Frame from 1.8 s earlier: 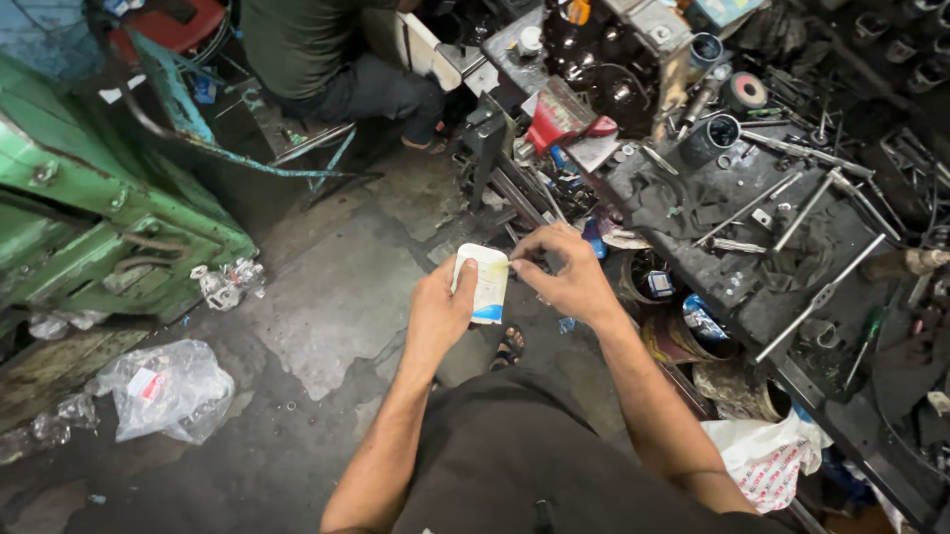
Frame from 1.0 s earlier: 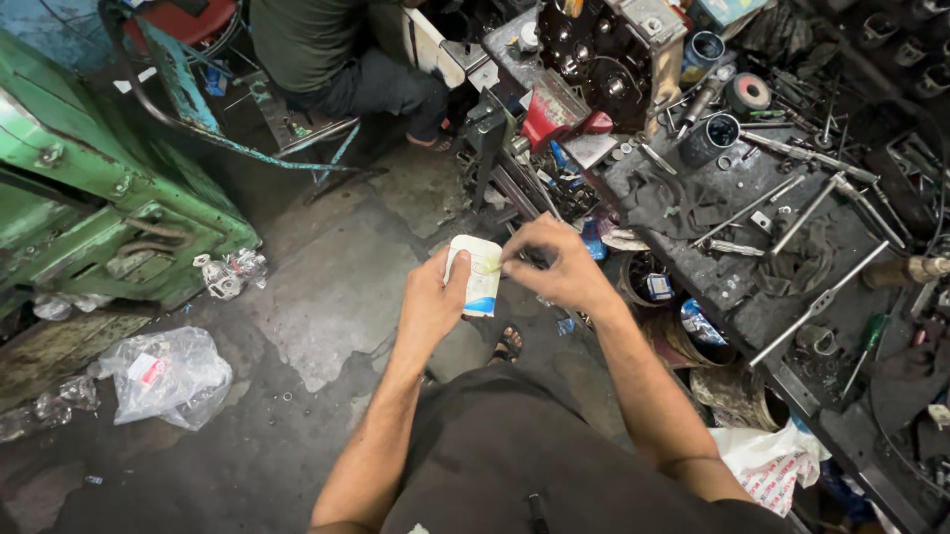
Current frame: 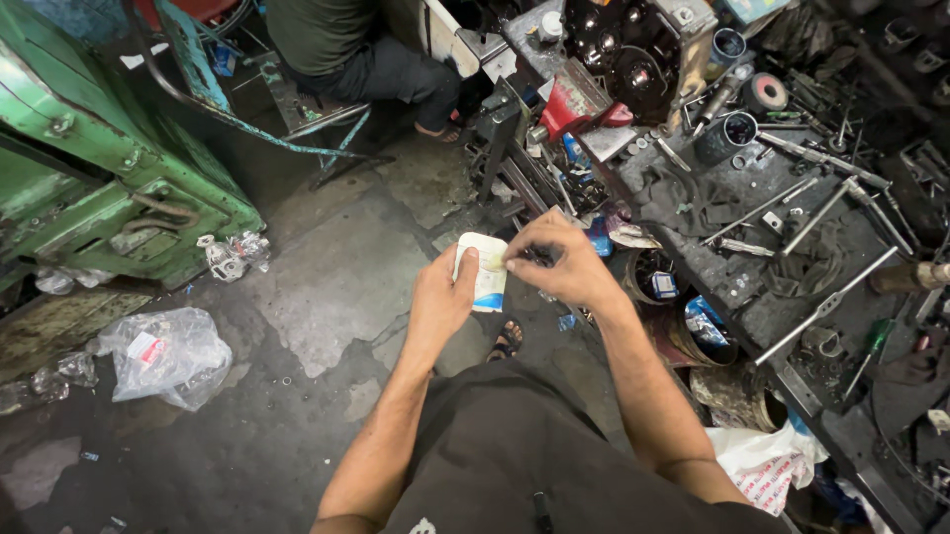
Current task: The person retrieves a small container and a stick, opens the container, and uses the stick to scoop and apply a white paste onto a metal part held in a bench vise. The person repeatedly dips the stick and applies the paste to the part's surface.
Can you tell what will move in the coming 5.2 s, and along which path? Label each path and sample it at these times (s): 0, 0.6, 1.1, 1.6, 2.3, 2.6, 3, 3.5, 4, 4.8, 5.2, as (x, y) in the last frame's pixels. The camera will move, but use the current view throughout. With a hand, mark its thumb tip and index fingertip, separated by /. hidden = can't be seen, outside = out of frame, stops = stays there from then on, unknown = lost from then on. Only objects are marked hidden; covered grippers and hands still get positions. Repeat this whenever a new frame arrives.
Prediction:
small white and blue packet: (482, 271) (481, 269) (479, 268) (475, 265) (472, 264) (471, 265) (463, 267) (448, 275) (444, 285) (467, 267) (497, 233)
small thin applicator stick: (502, 263) (504, 254) (501, 258) (493, 261) (488, 258) (485, 256) (478, 259) (466, 257) (464, 266) (484, 259) (513, 234)
left hand: (473, 249)/(479, 248) (469, 249)/(475, 244) (468, 247)/(474, 244) (462, 245)/(467, 239) (459, 242)/(465, 239) (456, 244)/(465, 241) (449, 248)/(460, 242) (433, 256)/(448, 251) (429, 266)/(445, 262) (455, 246)/(469, 248) (487, 211)/(497, 214)
right hand: (516, 261)/(514, 250) (514, 258)/(511, 247) (515, 252)/(513, 241) (508, 252)/(505, 240) (505, 254)/(502, 241) (497, 263)/(492, 250) (493, 262)/(490, 249) (476, 271)/(473, 258) (472, 278)/(470, 266) (493, 264)/(494, 253) (531, 229)/(532, 220)

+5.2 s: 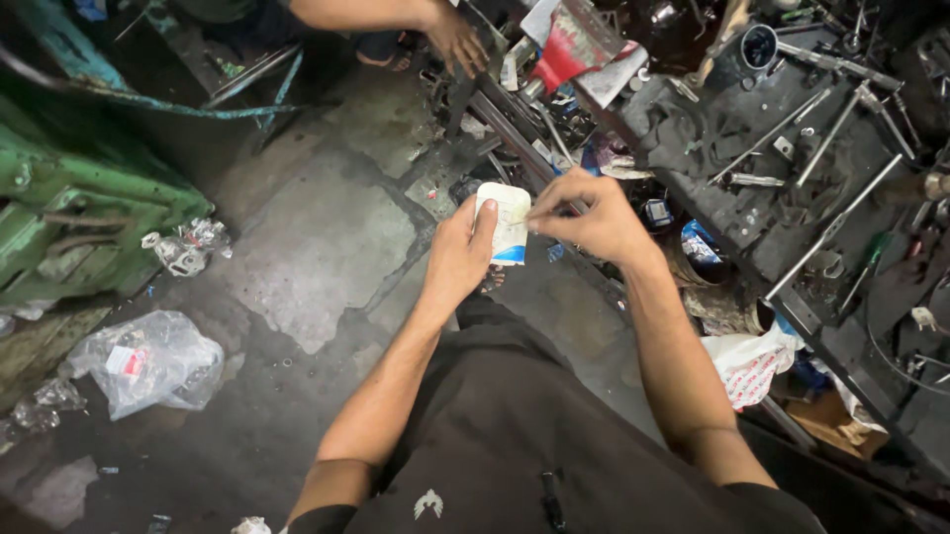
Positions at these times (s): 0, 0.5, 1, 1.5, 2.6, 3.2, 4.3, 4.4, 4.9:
small white and blue packet: (503, 224) (536, 175) (550, 166) (545, 173) (498, 236) (597, 138) outside outside outside
small thin applicator stick: (522, 224) (552, 173) (579, 152) (585, 145) (541, 221) (646, 130) outside outside outside
left hand: (490, 203)/(499, 199) (530, 151)/(534, 151) (546, 142)/(547, 146) (542, 147)/(544, 153) (492, 211)/(505, 214) (589, 108)/(596, 113) outside outside outside
right hand: (542, 215)/(543, 205) (567, 172)/(569, 159) (584, 161)/(585, 150) (585, 170)/(589, 159) (548, 238)/(558, 222) (661, 136)/(672, 132) outside outside (769, 6)/outside

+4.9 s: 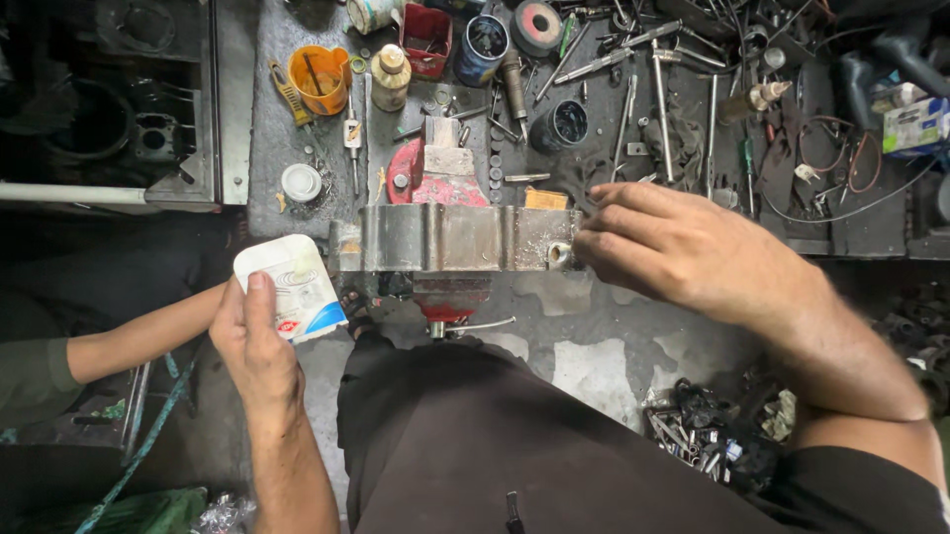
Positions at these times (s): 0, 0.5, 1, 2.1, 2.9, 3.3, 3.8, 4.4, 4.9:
small white and blue packet: (291, 289) (287, 302) (285, 316) (302, 364) (298, 366) (299, 364) (290, 373) (392, 357) (451, 357)
small thin applicator stick: (568, 251) hidden hidden (553, 247) (552, 243) (562, 243) (558, 171) (507, 346) (487, 330)
left hand: (255, 274)/(281, 254) (252, 288)/(279, 267) (249, 305)/(270, 279) (266, 355)/(283, 324) (261, 359)/(280, 327) (262, 357)/(283, 327) (253, 367)/(272, 336) (355, 345)/(374, 319) (426, 332)/(447, 322)
right hand: (611, 270)/(579, 234) (611, 268)/(575, 235) (610, 264)/(575, 229) (585, 268)/(571, 242) (571, 268)/(588, 258) (581, 264)/(595, 256) (569, 169)/(600, 140) (537, 323)/(555, 318) (502, 329)/(511, 322)

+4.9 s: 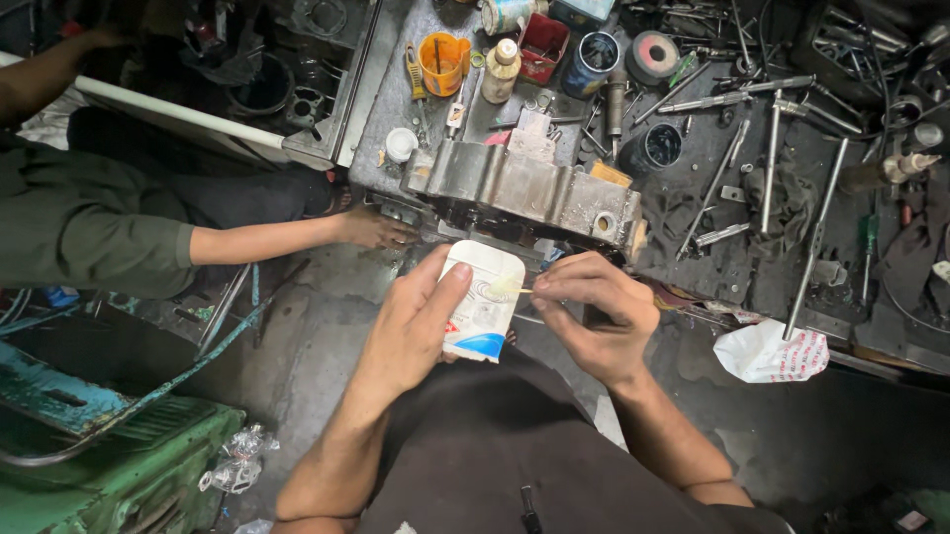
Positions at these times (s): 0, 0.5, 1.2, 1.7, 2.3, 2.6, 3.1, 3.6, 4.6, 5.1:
small white and blue packet: (481, 301) (491, 303) (466, 314) (443, 307) (426, 280) (421, 270) (418, 284) (408, 290) (432, 322) (454, 337)
small thin applicator stick: (521, 291) (527, 298) (626, 226) (606, 225) (616, 227) (620, 236) (626, 248) (632, 253) (633, 259) (670, 253)
left hand: (464, 267)/(487, 273) (475, 269)/(495, 281) (452, 286)/(477, 284) (429, 277)/(456, 277) (417, 251)/(447, 257) (418, 239)/(444, 253) (416, 251)/(439, 266) (408, 255)/(433, 271) (436, 289)/(447, 306) (457, 306)/(449, 326)
right hand: (536, 296)/(545, 286) (538, 304)/(544, 290) (659, 248)/(661, 221) (625, 246)/(627, 211) (640, 257)/(638, 221) (649, 268)/(640, 224) (647, 277)/(658, 239) (658, 278)/(671, 244) (644, 282)/(676, 247) (681, 281)/(700, 266)

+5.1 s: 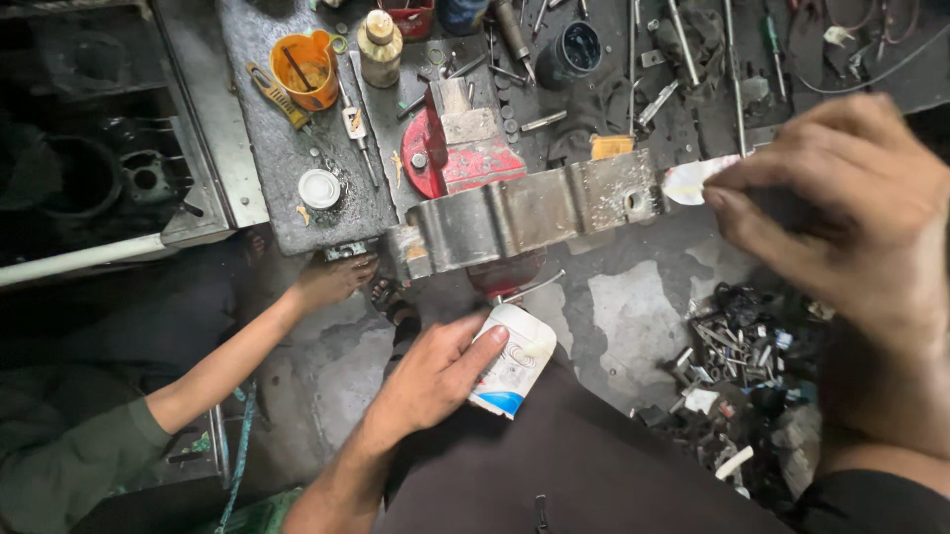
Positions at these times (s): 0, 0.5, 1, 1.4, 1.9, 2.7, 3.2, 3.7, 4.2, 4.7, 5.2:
small white and blue packet: (512, 360) (649, 315) (774, 301) (775, 265) (752, 158) (583, 166) (586, 148) (586, 148) (586, 148) (632, 122) (692, 104)
small thin applicator stick: (693, 184) (677, 299) (791, 298) (796, 264) (775, 153) (758, 92) (788, 54) (810, 51) (783, 57) (762, 41) (793, 41)
left hand: (503, 334)/(497, 350) (643, 287)/(643, 288) (785, 272)/(765, 288) (784, 236)/(768, 255) (756, 127)/(747, 147) (584, 158)/(560, 154) (660, 113)/(645, 109) (603, 160)/(580, 151) (654, 167)/(623, 181) (609, 139)/(598, 133) (626, 128)/(616, 118)
right hand: (718, 208)/(732, 186) (679, 306)/(696, 297) (791, 305)/(813, 294) (798, 273)/(815, 259) (780, 169)/(794, 145) (771, 89)/(776, 76) (798, 55)/(805, 42) (817, 54)/(827, 40) (796, 64)/(803, 44) (776, 49)/(780, 37) (802, 51)/(809, 39)

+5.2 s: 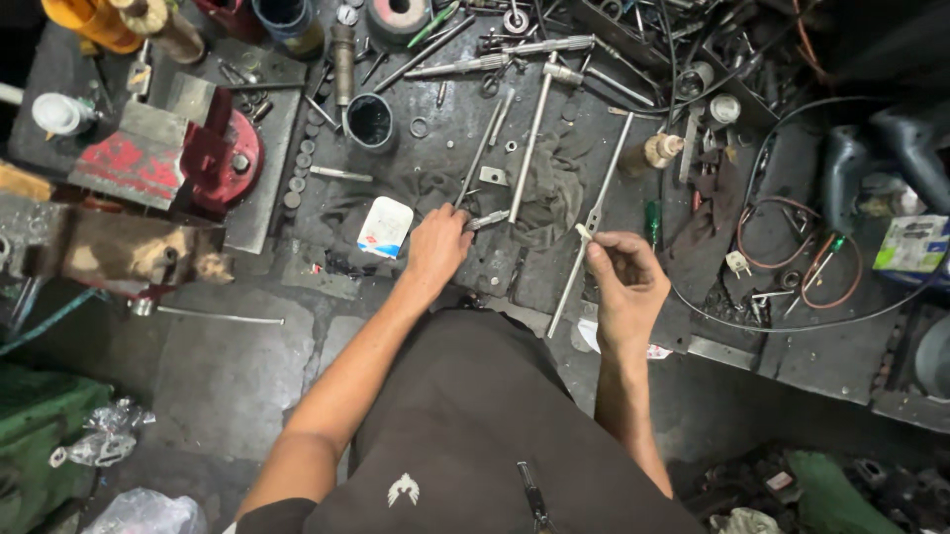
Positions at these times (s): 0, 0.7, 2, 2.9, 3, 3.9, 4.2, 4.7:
small white and blue packet: (386, 227) (386, 227) (386, 227) (405, 215) (419, 197) (442, 123) stops
small thin applicator stick: (585, 233) (581, 252) (590, 248) (645, 260) (653, 260) (660, 286) (657, 291) (625, 251)
small round metal insert: (511, 145) (511, 145) (511, 145) (511, 145) (511, 145) (511, 145) (511, 145) (499, 179)
left hand: (469, 235)/(463, 220) (471, 171)/(455, 168) (434, 187)/(416, 180) (403, 247)/(367, 209) (415, 230)/(380, 190) (563, 210)/(578, 185) (494, 152)/(506, 133) (498, 191)/(489, 176)
right hand: (591, 248)/(600, 240) (588, 270)/(597, 263) (595, 264)/(606, 257) (646, 277)/(660, 273) (652, 278)/(667, 274) (658, 304)/(673, 300) (654, 307)/(669, 302) (633, 270)/(648, 263)

